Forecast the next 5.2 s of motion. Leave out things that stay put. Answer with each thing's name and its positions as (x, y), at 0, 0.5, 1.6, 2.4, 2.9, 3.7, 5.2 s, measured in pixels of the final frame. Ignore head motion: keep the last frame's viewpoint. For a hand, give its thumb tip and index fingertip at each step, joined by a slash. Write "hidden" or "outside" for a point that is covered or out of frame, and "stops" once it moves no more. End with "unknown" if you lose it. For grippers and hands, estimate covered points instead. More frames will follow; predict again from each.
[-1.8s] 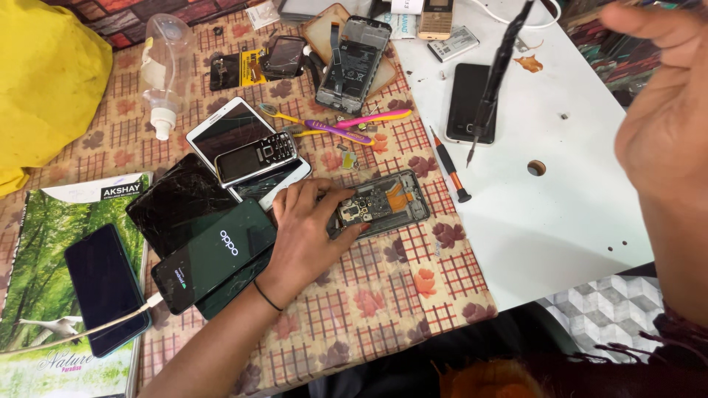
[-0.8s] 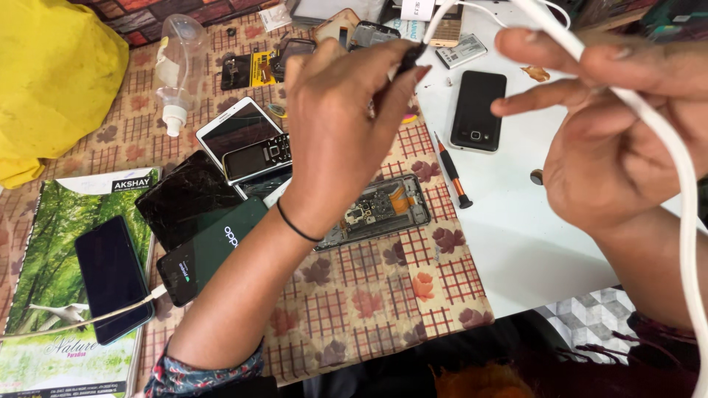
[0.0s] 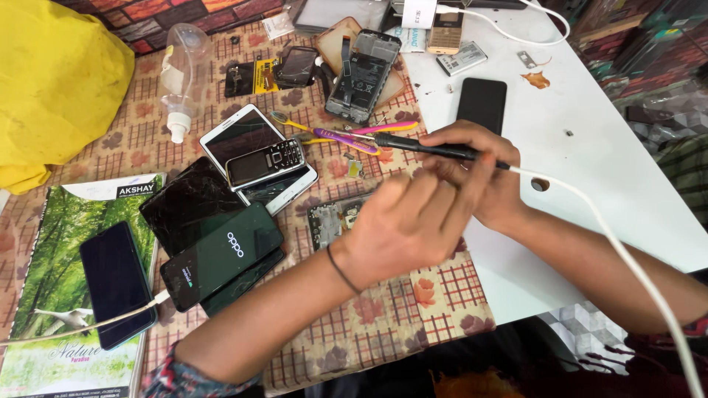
black soldering iron with white cord: (434, 148) (442, 154) (444, 140) (445, 141) (441, 144) (441, 157) (455, 150)
opened phone with exposed circuit board and orange flex cable: (345, 218) (345, 218) (373, 208) (375, 192) stops
left hand: (451, 197)/(483, 154) (354, 221)/(353, 213) (364, 246)/(344, 179) (355, 214)/(347, 183) (359, 216)/(350, 181) (352, 215)/(337, 167) (354, 216)/(340, 171)
right hand: (439, 154)/(429, 141) (439, 159)/(455, 147) (444, 142)/(434, 132) (443, 142)/(432, 135) (439, 146)/(428, 138) (431, 160)/(421, 155) (450, 146)/(447, 154)

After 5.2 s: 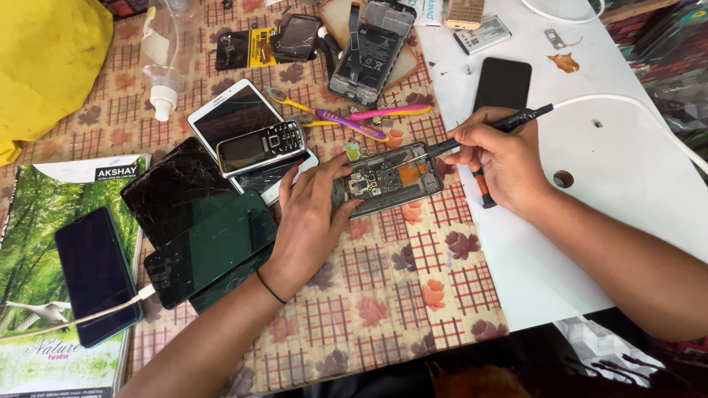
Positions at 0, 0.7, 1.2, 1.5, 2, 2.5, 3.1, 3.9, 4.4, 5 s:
black Oppo smartphone with charging cable: (210, 249) (210, 249) (210, 249) (210, 249) (210, 249) (210, 249) (210, 249) (203, 252) (178, 265) (164, 258)
black tablet with cracked screen: (183, 200) (183, 200) (183, 200) (183, 200) (183, 200) (183, 200) (183, 200) (182, 201) (177, 197) (161, 194)
left hand: (357, 205)/(343, 156) (357, 206)/(345, 157) (358, 205)/(345, 156) (358, 205)/(345, 156) (358, 205)/(347, 157) (358, 205)/(346, 156) (357, 205)/(346, 159) (296, 257)/(307, 235) (275, 253)/(288, 221) (273, 236)/(284, 201)

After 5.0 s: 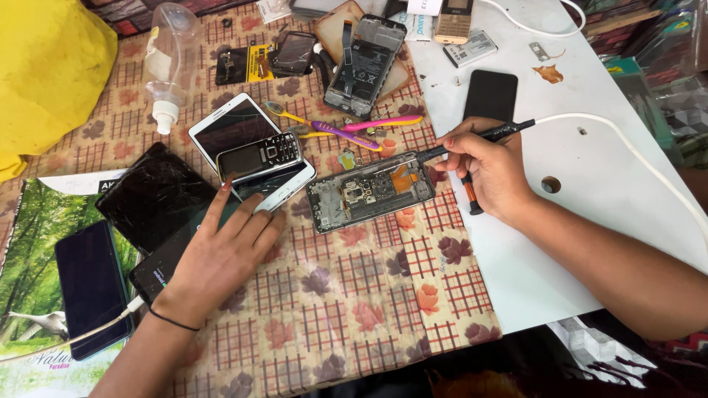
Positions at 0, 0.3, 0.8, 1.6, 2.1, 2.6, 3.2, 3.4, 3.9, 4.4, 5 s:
black Oppo smartphone with charging cable: (164, 265) (193, 249) stops
left hand: (271, 244)/(281, 210) (302, 234)/(315, 219) (368, 206)/(364, 169) (356, 212)/(345, 172) (360, 214)/(355, 160) stops
right hand: (455, 139)/(450, 146) (461, 136)/(457, 142) (464, 136)/(460, 144) stops

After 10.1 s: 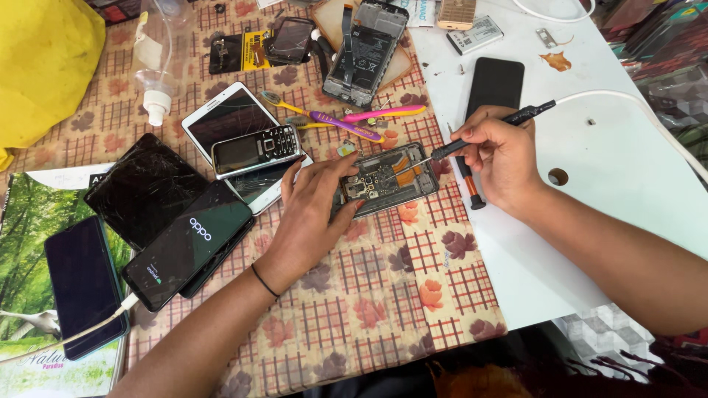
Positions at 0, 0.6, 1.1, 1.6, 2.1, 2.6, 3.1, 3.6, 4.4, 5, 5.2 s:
black soldering iron with white cord: (473, 137) (468, 118) (468, 122) (467, 123) (471, 127) (477, 124) (467, 136) (462, 142) (461, 145) stops
left hand: (355, 209)/(351, 155) (360, 208)/(350, 166) (352, 208)/(342, 169) (324, 186)/(326, 164) (357, 228)/(328, 160) (353, 218)/(331, 150) (356, 221)/(326, 143) stops
right hand: (477, 133)/(470, 139) (469, 115)/(460, 115) (465, 117)/(459, 119) (467, 119)/(458, 120) (471, 121)/(465, 124) (477, 118)/(472, 123) (468, 129)/(462, 135) (460, 138)/(454, 143) (459, 143)/(452, 145) stops

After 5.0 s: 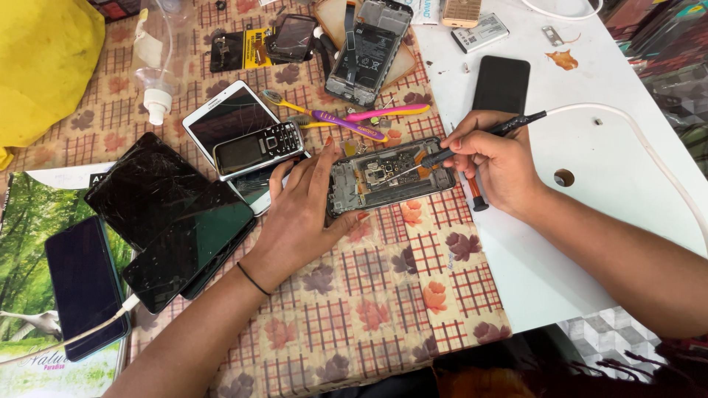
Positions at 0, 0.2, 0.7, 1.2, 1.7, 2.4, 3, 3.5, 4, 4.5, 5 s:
black soldering iron with white cord: (464, 146) (463, 146) (461, 148) (462, 145) (468, 145) (465, 147) (466, 146) (474, 141) (495, 115) (501, 115) (493, 119)
black and orange precision screwdriver: (471, 179) (471, 179) (471, 179) (471, 179) (471, 179) (471, 179) (471, 179) (471, 179) (471, 179) (484, 179) (312, 174)
left hand: (361, 219)/(328, 140) (360, 218)/(327, 139) (361, 219)/(330, 139) (360, 219)/(338, 145) (358, 217)/(333, 178) (357, 218)/(345, 183) (359, 220)/(366, 174) (358, 218)/(356, 168) (439, 243)/(455, 216) (485, 227)/(486, 210) (284, 174)/(285, 158)
right hand: (460, 142)/(454, 146) (460, 142)/(453, 145) (457, 144)/(451, 147) (461, 141)/(454, 143) (468, 143)/(462, 145) (464, 145)/(458, 146) (464, 144)/(460, 147) (473, 135)/(469, 139) (498, 109)/(491, 113) (504, 109)/(494, 112) (494, 111)/(488, 116)

